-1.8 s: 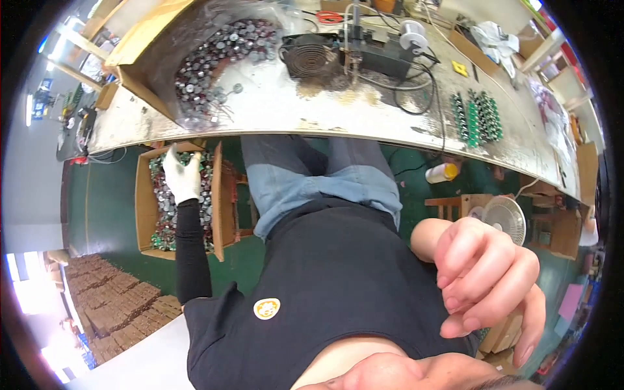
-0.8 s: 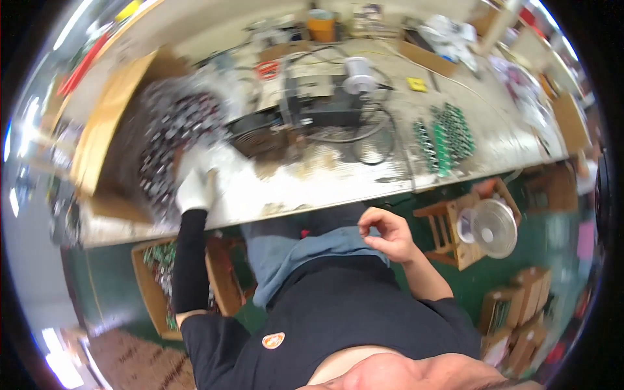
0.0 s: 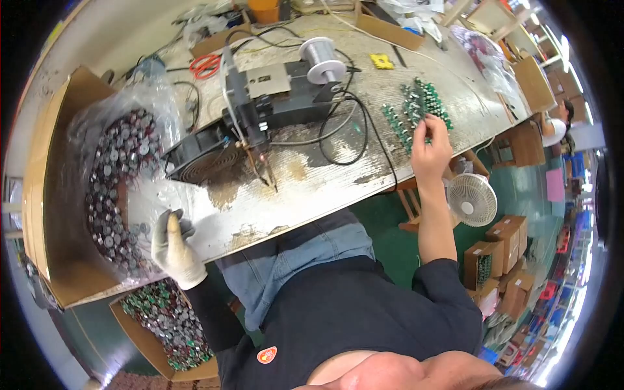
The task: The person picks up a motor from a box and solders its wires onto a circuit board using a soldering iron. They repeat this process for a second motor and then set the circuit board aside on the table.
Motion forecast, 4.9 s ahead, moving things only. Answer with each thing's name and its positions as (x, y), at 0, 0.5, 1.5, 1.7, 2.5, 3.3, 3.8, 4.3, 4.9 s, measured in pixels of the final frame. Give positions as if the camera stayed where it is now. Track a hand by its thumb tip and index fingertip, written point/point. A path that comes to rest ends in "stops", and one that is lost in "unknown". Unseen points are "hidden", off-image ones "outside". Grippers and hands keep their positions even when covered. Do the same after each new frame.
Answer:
green circuit board strip: (413, 107) (323, 164) (303, 210) (304, 208) (316, 212) (302, 216) stops
left hand: (171, 218)/(168, 210) (247, 219)/(245, 215) (277, 206)/(280, 207) (279, 206)/(283, 207) (289, 210)/(290, 210) (279, 202)/(282, 206) (277, 201)/(278, 203) stops
right hand: (420, 126)/(422, 126) (336, 177)/(338, 153) (306, 212)/(302, 188) (307, 210)/(303, 186) (318, 222)/(312, 191) (305, 219)/(298, 195) unknown

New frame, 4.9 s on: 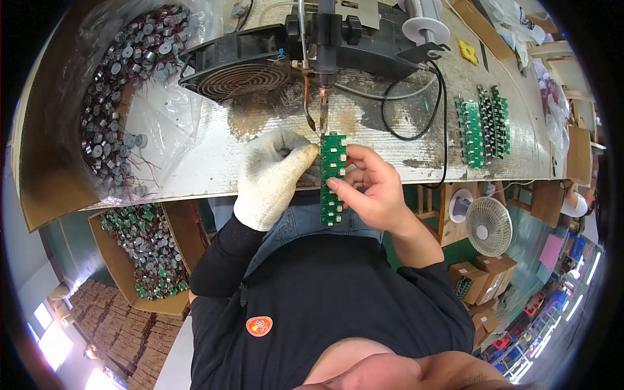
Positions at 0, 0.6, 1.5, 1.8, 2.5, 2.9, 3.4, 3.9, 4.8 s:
green circuit board strip: (332, 179) (341, 168) (342, 151) (343, 152) (337, 152) (332, 156) (335, 156) (329, 166) (329, 166)
small round motor with wires: (140, 140) (140, 140) hidden hidden hidden (223, 143) (260, 140) (260, 139) hidden
left hand: (310, 148)/(311, 152) (291, 164)/(275, 131) (171, 129)/(164, 135) (172, 136)/(169, 137) (196, 139)/(198, 129) (261, 148)/(267, 140) (308, 160)/(309, 157) (306, 155)/(305, 152) (306, 154)/(307, 154)
right hand: (334, 185)/(336, 154) (340, 170)/(347, 140) (340, 159)/(347, 124) (340, 158)/(346, 124) (333, 175)/(345, 126) (332, 178)/(341, 128) (336, 177)/(345, 125) (331, 190)/(335, 139) (329, 190)/(335, 140)

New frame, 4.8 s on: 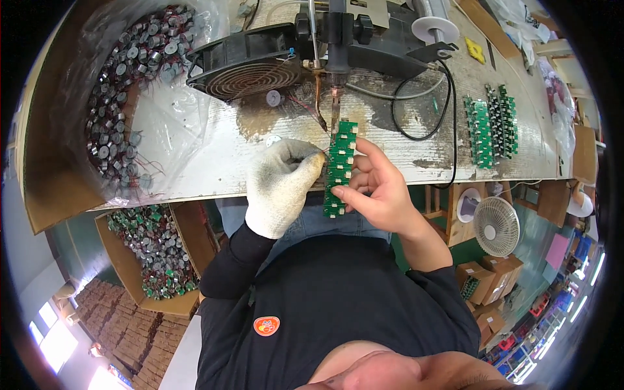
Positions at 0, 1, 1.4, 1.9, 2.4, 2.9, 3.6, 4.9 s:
green circuit board strip: (340, 168) (341, 169) (348, 157) (348, 152) (348, 154) (345, 154) stops
left hand: (317, 155)/(318, 156) (321, 150)/(318, 151) (280, 161)/(262, 132) (153, 127)/(139, 140) (176, 144)/(169, 143) (254, 149)/(256, 146) (318, 152)/(320, 152) (318, 149)/(324, 146)
right hand: (340, 191)/(346, 141) (339, 193)/(347, 144) (346, 179)/(358, 131) (348, 169)/(356, 124) (347, 170)/(355, 125) (344, 174)/(355, 127) (340, 179)/(351, 126) (340, 178)/(352, 127)

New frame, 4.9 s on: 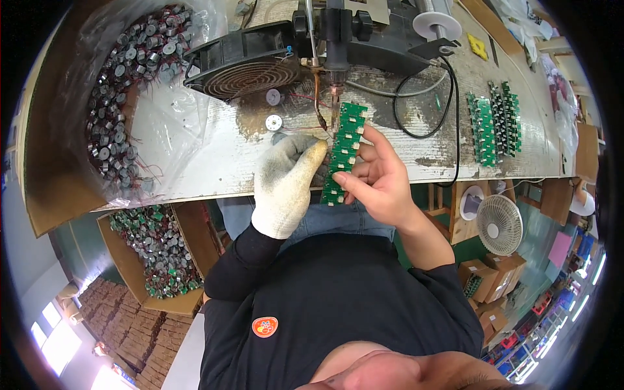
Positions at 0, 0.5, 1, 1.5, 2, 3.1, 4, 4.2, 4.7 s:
green circuit board strip: (344, 153) (345, 149) (344, 153) (344, 155) (346, 155) (355, 134) stops
left hand: (319, 147)/(326, 144) (318, 142)/(324, 141) (320, 146)/(324, 148) (322, 149)/(325, 154) (324, 148)/(326, 152) (126, 117)/(126, 115) (174, 142)/(162, 140) (189, 155)/(166, 156) (163, 182)/(143, 194)
right hand: (343, 177)/(355, 125) (343, 175)/(356, 119) (341, 177)/(354, 125) (342, 179)/(355, 126) (343, 179)/(356, 125) (354, 152)/(366, 107) unknown

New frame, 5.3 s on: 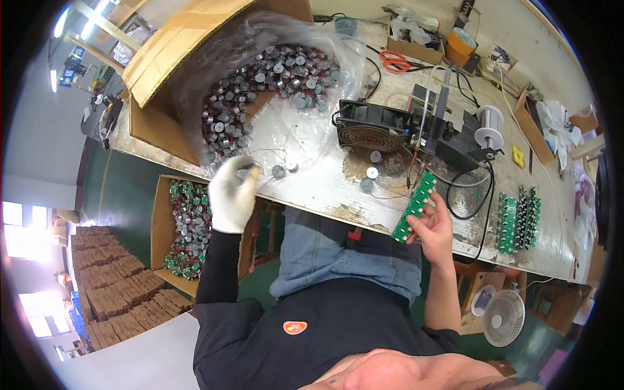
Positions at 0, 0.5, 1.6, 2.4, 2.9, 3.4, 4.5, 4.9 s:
small round motor with wires: (278, 172) hidden (333, 196) hidden hidden hidden hidden hidden
left hand: (255, 169)/(249, 162) (280, 171)/(277, 167) (322, 170)/(326, 169) (382, 207)/(380, 204) (396, 208)/(392, 211) (393, 202)/(392, 205) stops
right hand: (411, 219)/(424, 190) (411, 219)/(423, 190) (408, 222)/(420, 192) (405, 225)/(425, 189) stops

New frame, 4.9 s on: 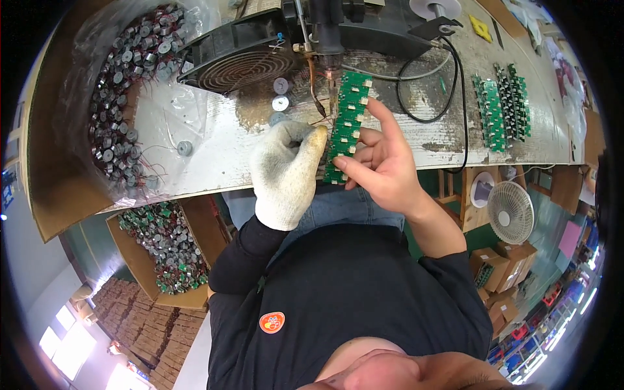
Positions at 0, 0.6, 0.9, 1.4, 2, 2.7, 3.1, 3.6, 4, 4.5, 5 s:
green circuit board strip: (348, 127) (352, 127) (356, 121) (361, 109) (360, 109) (353, 114) (351, 109) (351, 108) (353, 110) (351, 114) hidden
left hand: (319, 134)/(316, 140) (322, 132)/(321, 140) (283, 149)/(270, 131) (186, 152)/(168, 156) (174, 140)/(175, 138) (306, 151)/(306, 152) (320, 143)/(321, 143) (318, 141)/(318, 140) (320, 141)/(321, 144) (320, 138)/(321, 143) (324, 134)/(322, 143)
right hand: (343, 162)/(364, 98) (346, 160)/(366, 100) (353, 153)/(373, 94) (353, 148)/(375, 86) (353, 147)/(372, 86) (348, 157)/(370, 91) (349, 156)/(368, 89) (350, 154)/(366, 90) (350, 156)/(366, 93) (347, 159)/(363, 97) unknown

